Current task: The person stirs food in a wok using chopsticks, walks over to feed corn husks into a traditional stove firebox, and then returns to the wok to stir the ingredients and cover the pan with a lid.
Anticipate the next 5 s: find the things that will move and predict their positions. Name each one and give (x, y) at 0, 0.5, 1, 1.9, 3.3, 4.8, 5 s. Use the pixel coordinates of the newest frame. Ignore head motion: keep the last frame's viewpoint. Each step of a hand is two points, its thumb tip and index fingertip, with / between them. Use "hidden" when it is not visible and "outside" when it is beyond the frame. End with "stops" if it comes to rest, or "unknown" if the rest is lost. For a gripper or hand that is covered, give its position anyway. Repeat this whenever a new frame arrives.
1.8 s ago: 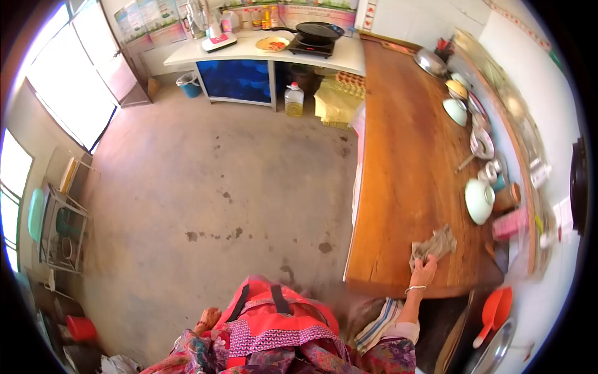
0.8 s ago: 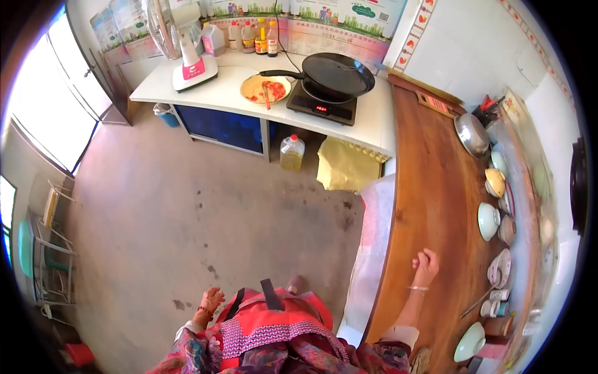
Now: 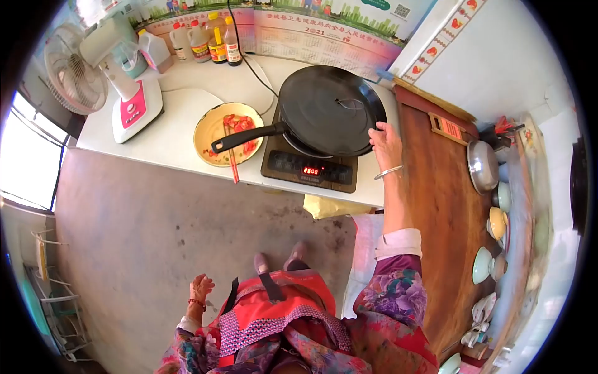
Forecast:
round black wok lid: (332, 109) (332, 108) (377, 84) (441, 204) (436, 187) stops
pair of red-tipped wooden chopsticks: (231, 154) (231, 154) (231, 154) (231, 145) (327, 101) (359, 123) (383, 115)
stir-fried green beans with meat: hidden hidden (325, 110) (325, 110) (318, 100) (326, 114) (327, 114)
left hand: (205, 277)/(206, 275) (224, 286)/(222, 289) (210, 229)/(210, 230) (238, 167)/(244, 169) (226, 120)/(248, 129) (208, 183)/(214, 183) (209, 185)/(214, 185)
right hand: (372, 129)/(377, 126) (355, 97)/(358, 92) (411, 57)/(408, 53) (463, 209)/(465, 207) (308, 92)/(318, 94) (356, 114)/(354, 115) (380, 103)/(378, 103)

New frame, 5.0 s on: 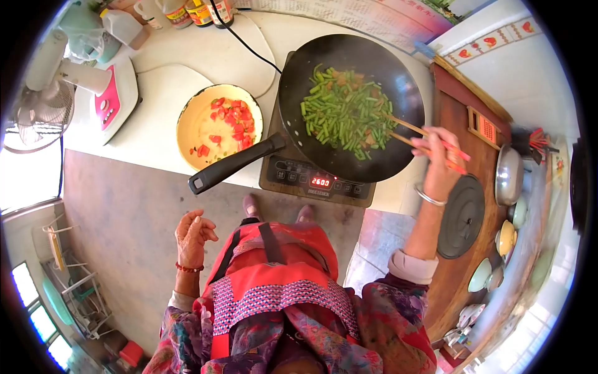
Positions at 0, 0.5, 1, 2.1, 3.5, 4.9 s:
pair of red-tipped wooden chopsticks: (428, 145) (359, 120) (392, 85) (417, 98) (409, 157) (364, 67)
stir-fried green beans with meat: (348, 111) (343, 109) (344, 111) (346, 111) (361, 113) (340, 111)
left hand: (197, 218)/(203, 212) (200, 219)/(205, 214) (198, 227)/(202, 223) (203, 249)/(205, 248) (207, 243)/(208, 242) (207, 249)/(208, 247)
right hand: (430, 131)/(425, 127) (365, 106)/(360, 106) (390, 75)/(385, 76) (426, 88)/(422, 88) (417, 156)/(417, 150) (366, 55)/(363, 58)

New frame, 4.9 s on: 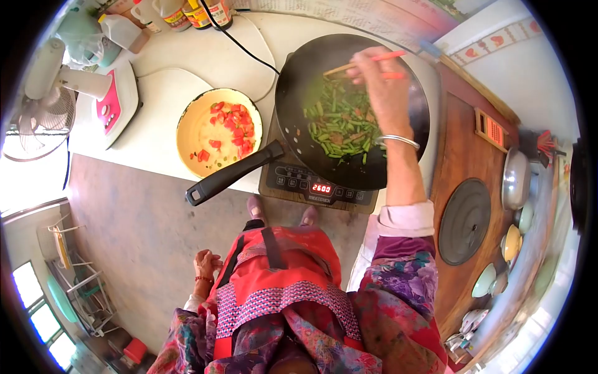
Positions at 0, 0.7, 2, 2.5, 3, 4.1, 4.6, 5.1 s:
pair of red-tipped wooden chopsticks: (366, 68) (393, 167) (399, 186) (408, 306) (433, 327) (371, 149) (405, 146) (358, 194)
stir-fried green beans with meat: (340, 117) (349, 116) (349, 120) (358, 123) (358, 123) (349, 117) (350, 117) (363, 119)
right hand: (365, 57)/(362, 60) (404, 153)/(398, 152) (428, 183)/(420, 181) (490, 239)/(477, 246) (494, 271)/(482, 281) (377, 144)/(375, 141) (408, 148)/(406, 146) (358, 207)/(361, 190)

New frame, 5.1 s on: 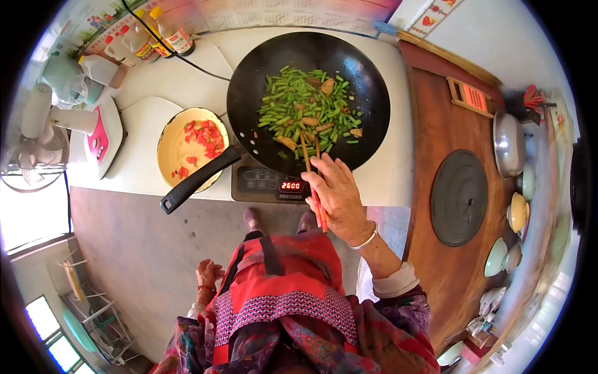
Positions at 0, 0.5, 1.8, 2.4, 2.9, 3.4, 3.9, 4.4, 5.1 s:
left hand: (211, 262)/(212, 260) (222, 270)/(223, 269) (276, 279)/(274, 273) (360, 334)/(363, 329) outside outside stops
right hand: (317, 195)/(312, 176) (409, 232)/(420, 221) (412, 340)/(422, 337) outside outside outside outside outside outside

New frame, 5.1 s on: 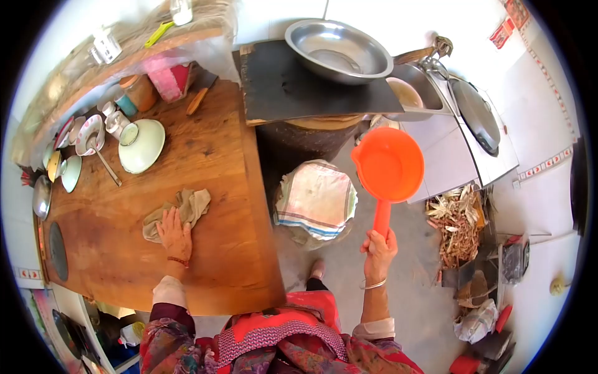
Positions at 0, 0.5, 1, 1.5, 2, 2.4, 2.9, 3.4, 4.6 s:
brown cleaning cloth: (178, 213) (179, 222) stops
red plastic water scoop: (388, 167) (421, 146) (437, 127) (443, 103) (435, 86) (379, 56) (339, 61) (356, 45) (409, 47)
black cover board: (308, 89) (308, 89) (308, 89) (324, 103) (326, 136) (304, 143) (299, 153) (303, 135) (298, 95)
large steel basin: (338, 51) (338, 51) (338, 51) (338, 51) (343, 73) (329, 121) (331, 134) (337, 112) (339, 55)
left hand: (187, 224)/(177, 211) (203, 225)/(182, 216) (240, 205)/(222, 191) (375, 107)/(378, 110) (357, 135)/(356, 136) (327, 197)/(319, 194) (328, 222)/(319, 217) (339, 190)/(324, 189) (377, 138)/(374, 139)
right hand: (374, 231)/(377, 225) (420, 192)/(418, 191) (436, 165)/(433, 166) (452, 137)/(450, 135) (449, 118)/(447, 115) (416, 84)/(414, 76) (379, 74)/(375, 63) (398, 65)/(394, 61) (448, 85)/(440, 80)

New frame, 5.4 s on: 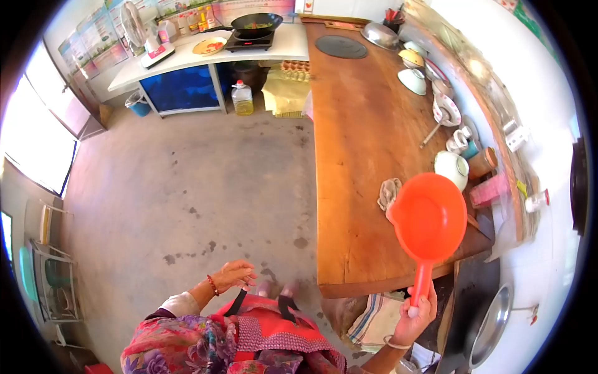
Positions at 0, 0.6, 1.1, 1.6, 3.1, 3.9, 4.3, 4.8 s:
red plastic water scoop: (429, 220) (335, 102) (299, 49) (287, 9) outside outside (296, 2) (388, 51)
left hand: (251, 272)/(254, 270) (220, 237)/(227, 238) (206, 141)/(211, 147) (196, 149)/(199, 155) (198, 111)/(199, 116) (202, 104)/(203, 108) (204, 104)/(205, 108) (224, 103)/(224, 106)
right hand: (428, 296)/(431, 280) (355, 153)/(358, 144) (314, 70)/(319, 69) (301, 21)/(305, 20) (269, 5)/(273, 2) (276, 5)/outside (296, 10)/(302, 10) (361, 58)/(367, 64)

